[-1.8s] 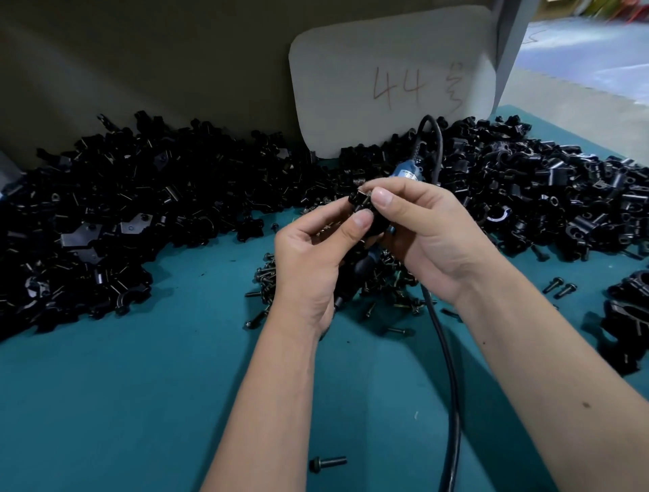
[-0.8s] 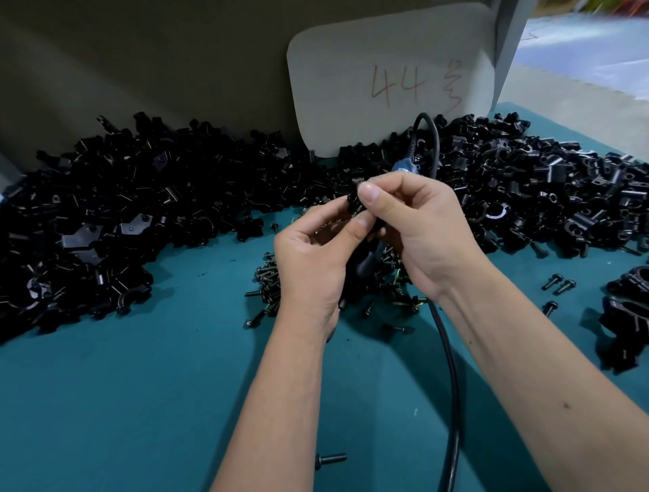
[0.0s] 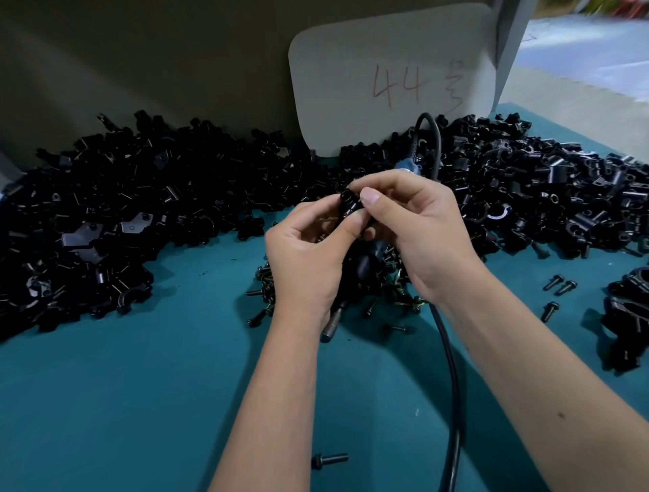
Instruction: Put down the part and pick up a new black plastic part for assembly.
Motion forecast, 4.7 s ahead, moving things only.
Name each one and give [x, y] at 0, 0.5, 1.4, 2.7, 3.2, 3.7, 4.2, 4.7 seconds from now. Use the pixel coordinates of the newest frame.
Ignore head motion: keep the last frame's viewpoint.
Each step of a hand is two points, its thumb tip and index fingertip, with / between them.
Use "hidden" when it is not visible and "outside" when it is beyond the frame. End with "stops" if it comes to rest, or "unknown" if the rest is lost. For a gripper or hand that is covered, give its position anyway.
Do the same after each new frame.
black plastic ring clamp assembly: [354, 211] [338, 207] [329, 216] [346, 221] [350, 218] [350, 219] [352, 219] [346, 218]
dark metal screw: [352, 198] [336, 194] hidden hidden hidden hidden hidden hidden
dark metal screw: hidden hidden hidden [403, 187] [381, 210] [387, 199] [371, 201] [369, 202]
left hand: [363, 213]/[349, 195] [339, 208]/[328, 201] [358, 219]/[335, 210] [370, 230]/[347, 218] [371, 228]/[350, 216] [374, 229]/[350, 217] [376, 232]/[355, 218] [370, 232]/[349, 216]
right hand: [365, 191]/[358, 188] [354, 229]/[376, 237] [396, 307]/[397, 288] [409, 185]/[397, 174] [395, 203]/[375, 209] [394, 200]/[385, 201] [374, 198]/[374, 192] [374, 195]/[362, 200]

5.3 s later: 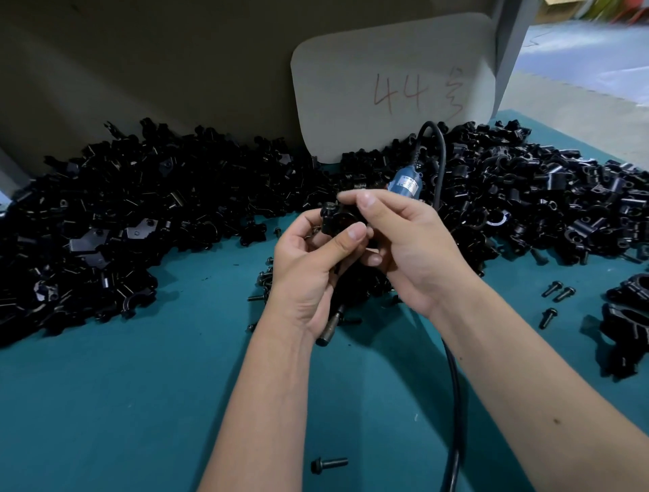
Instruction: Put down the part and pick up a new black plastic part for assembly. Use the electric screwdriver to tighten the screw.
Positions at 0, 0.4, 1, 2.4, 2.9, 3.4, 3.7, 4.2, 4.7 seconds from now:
blue electric screwdriver: [377, 241] [377, 241] [377, 241] [377, 241] [377, 241] [377, 238] [383, 232] [461, 185] hidden
black plastic ring clamp assembly: [340, 220] [334, 221] [341, 223] [344, 224] [337, 222] [327, 239] [309, 249] [323, 247] hidden
left hand: [364, 232]/[350, 214] [354, 232]/[341, 216] [368, 236]/[345, 221] [370, 240]/[342, 227] [366, 239]/[338, 224] [326, 209]/[328, 226] [304, 221]/[312, 235] [332, 221]/[323, 243] unknown
right hand: [359, 200]/[343, 203] [356, 203]/[340, 202] [357, 201]/[358, 213] [361, 202]/[366, 220] [357, 206]/[352, 215] [357, 218]/[398, 230] [363, 233]/[404, 221] [433, 155]/[441, 167] unknown

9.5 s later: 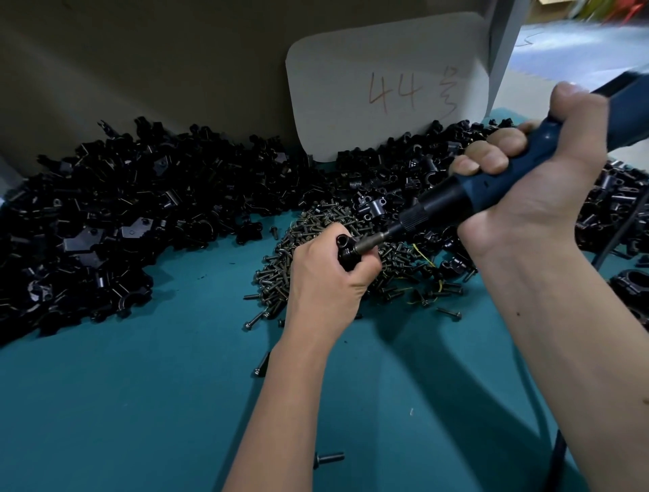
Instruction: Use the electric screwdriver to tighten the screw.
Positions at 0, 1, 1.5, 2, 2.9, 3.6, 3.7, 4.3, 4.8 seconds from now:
blue electric screwdriver: hidden [505, 174] [500, 181] [495, 188] [492, 187] [495, 179] [495, 177] [499, 169] [500, 168]

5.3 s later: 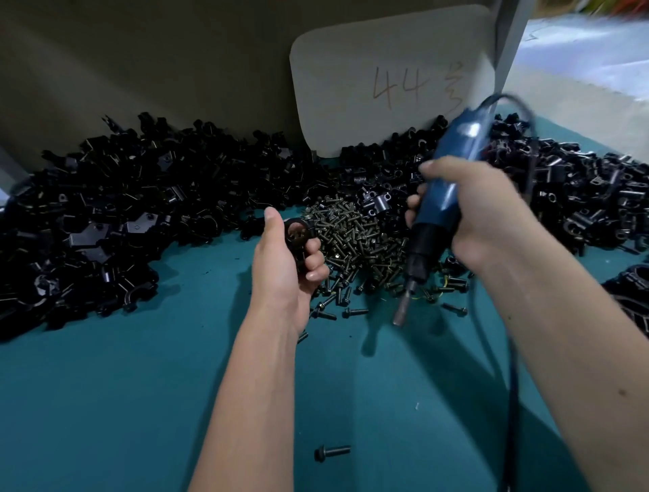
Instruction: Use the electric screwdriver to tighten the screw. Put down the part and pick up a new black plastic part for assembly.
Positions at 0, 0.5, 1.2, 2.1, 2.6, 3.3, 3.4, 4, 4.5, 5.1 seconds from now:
blue electric screwdriver: [439, 203] [382, 229] [395, 252] stops
black plastic ring clamp assembly: [298, 243] [326, 230] [366, 233] [644, 278] hidden hidden hidden hidden hidden hidden
black plastic clamp half with mounting plate: hidden hidden hidden hidden hidden hidden hidden [277, 229] [259, 212] [353, 219]
left hand: [270, 209]/[298, 230] [302, 215]/[328, 220] [354, 201]/[380, 221] outside/[626, 279] [497, 264]/[524, 248] [341, 213]/[354, 207] [293, 225]/[299, 218] [277, 232]/[260, 219] [278, 205]/[265, 193] [345, 189]/[348, 202]
right hand: [411, 170]/[425, 169] [382, 203]/[385, 189] [375, 209]/[372, 210] [626, 239]/[605, 238] [578, 270]/[542, 263] [438, 190]/[435, 200] [407, 193]/[396, 202] [456, 192]/[462, 204] [423, 222]/[464, 229] [446, 149]/[445, 159]

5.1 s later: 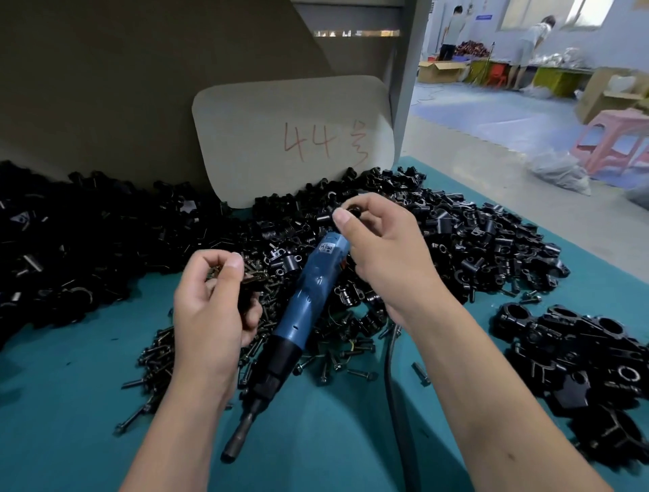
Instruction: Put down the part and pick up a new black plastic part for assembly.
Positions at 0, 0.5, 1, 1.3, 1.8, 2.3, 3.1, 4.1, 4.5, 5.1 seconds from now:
black plastic clamp half with mounting plate: [246, 289] [254, 277] [252, 275] [245, 280] [251, 279] [263, 271] [268, 282] [270, 273] [265, 276] [258, 279]
small curved black plastic clamp half: [354, 212] [295, 241] [295, 249] [294, 247] [298, 246] [304, 249] [289, 265] [287, 265] [286, 257] [275, 264]
left hand: [236, 257]/[238, 272] [253, 283]/[258, 255] [257, 279]/[249, 257] [247, 271]/[243, 259] [243, 278]/[244, 267] [260, 292]/[258, 261] [290, 285]/[276, 254] [277, 273]/[271, 253] [268, 272]/[271, 252] [259, 266]/[263, 259]
right hand: [337, 213]/[337, 223] [287, 246]/[266, 220] [289, 257]/[279, 221] [292, 259]/[281, 222] [289, 255]/[295, 233] [295, 261]/[297, 210] [290, 239]/[289, 253] [276, 235]/[301, 280] [282, 280]/[294, 275] [335, 354]/[343, 337]

